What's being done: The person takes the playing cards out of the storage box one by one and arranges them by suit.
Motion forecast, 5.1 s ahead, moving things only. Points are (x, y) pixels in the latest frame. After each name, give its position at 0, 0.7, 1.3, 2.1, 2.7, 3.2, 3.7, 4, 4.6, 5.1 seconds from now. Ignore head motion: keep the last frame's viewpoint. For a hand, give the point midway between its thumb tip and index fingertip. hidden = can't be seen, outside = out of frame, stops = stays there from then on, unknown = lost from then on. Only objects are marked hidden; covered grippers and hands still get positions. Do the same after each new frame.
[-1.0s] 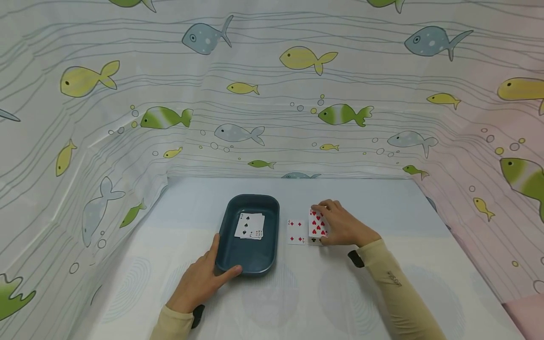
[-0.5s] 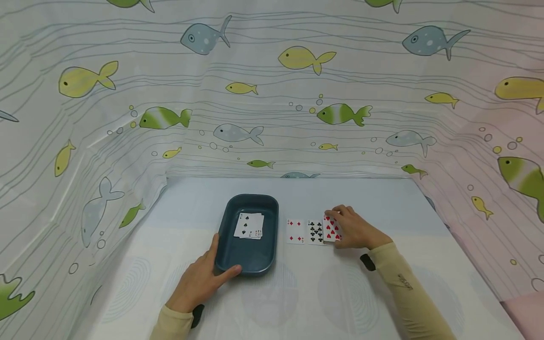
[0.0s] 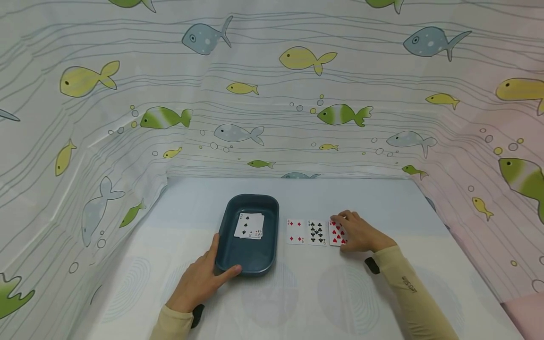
right hand: (333, 233) (333, 234) (329, 231) (306, 218) (278, 216) (265, 215) (254, 212) (247, 214) (240, 220) (237, 223)

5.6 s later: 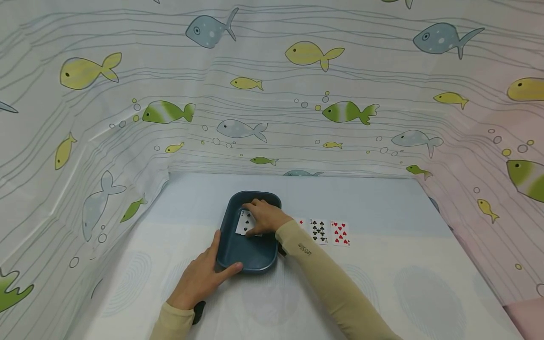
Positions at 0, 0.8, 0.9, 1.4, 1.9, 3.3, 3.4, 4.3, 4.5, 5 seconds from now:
three of spades playing card: (246, 223) (247, 222) (248, 222) (248, 222) (249, 221) (269, 222) (271, 222) (304, 219) (312, 219) (332, 221)
right hand: (238, 221) (239, 220) (239, 220) (239, 221) (241, 220) (260, 222) (263, 221) (297, 219) (305, 220) (324, 222)

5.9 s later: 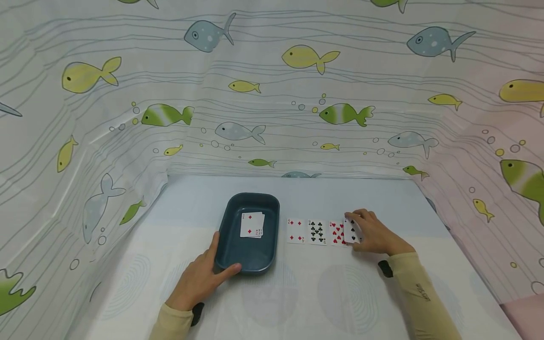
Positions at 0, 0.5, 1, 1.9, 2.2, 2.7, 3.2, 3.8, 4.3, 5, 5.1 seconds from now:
right hand: (346, 231) (353, 235) (353, 237) (332, 227) (320, 225) (302, 223) (285, 216) (270, 213) (255, 216) (242, 222) (241, 223)

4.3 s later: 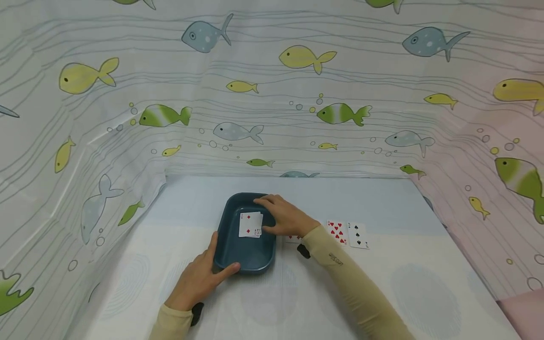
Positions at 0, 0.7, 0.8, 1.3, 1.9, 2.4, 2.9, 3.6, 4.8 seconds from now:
two of diamonds playing card: (248, 225) (248, 225) (248, 225) (248, 225) (248, 225) (247, 225) (246, 225) (247, 225) (259, 228)
right hand: (253, 216) (240, 222) (240, 223) (240, 224) (239, 224) (239, 224) (239, 224) (240, 224) (252, 227)

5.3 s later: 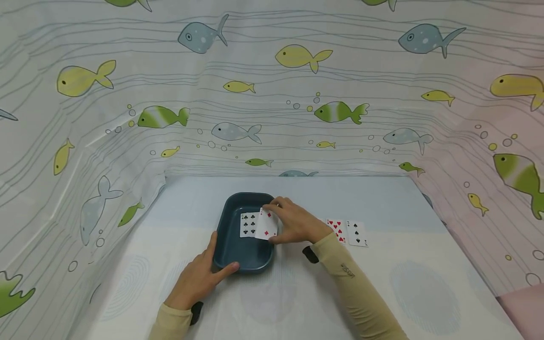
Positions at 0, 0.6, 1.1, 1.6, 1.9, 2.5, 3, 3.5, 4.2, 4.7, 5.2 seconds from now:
two of diamonds playing card: (266, 225) (276, 227) (284, 234) (290, 241) (292, 247) (292, 257) stops
right hand: (260, 225) (269, 227) (278, 234) (283, 242) (285, 249) (287, 259) (286, 259) (285, 258) (281, 243) (271, 234) (262, 226)

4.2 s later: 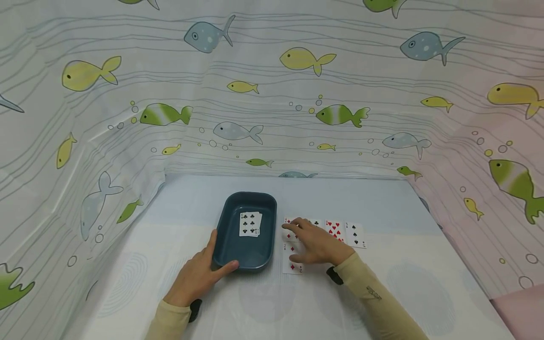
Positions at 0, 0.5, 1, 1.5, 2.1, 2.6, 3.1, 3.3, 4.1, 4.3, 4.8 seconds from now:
right hand: (281, 243) (272, 234) (263, 226) (255, 222) (250, 218) (242, 210) (241, 216) (241, 218) stops

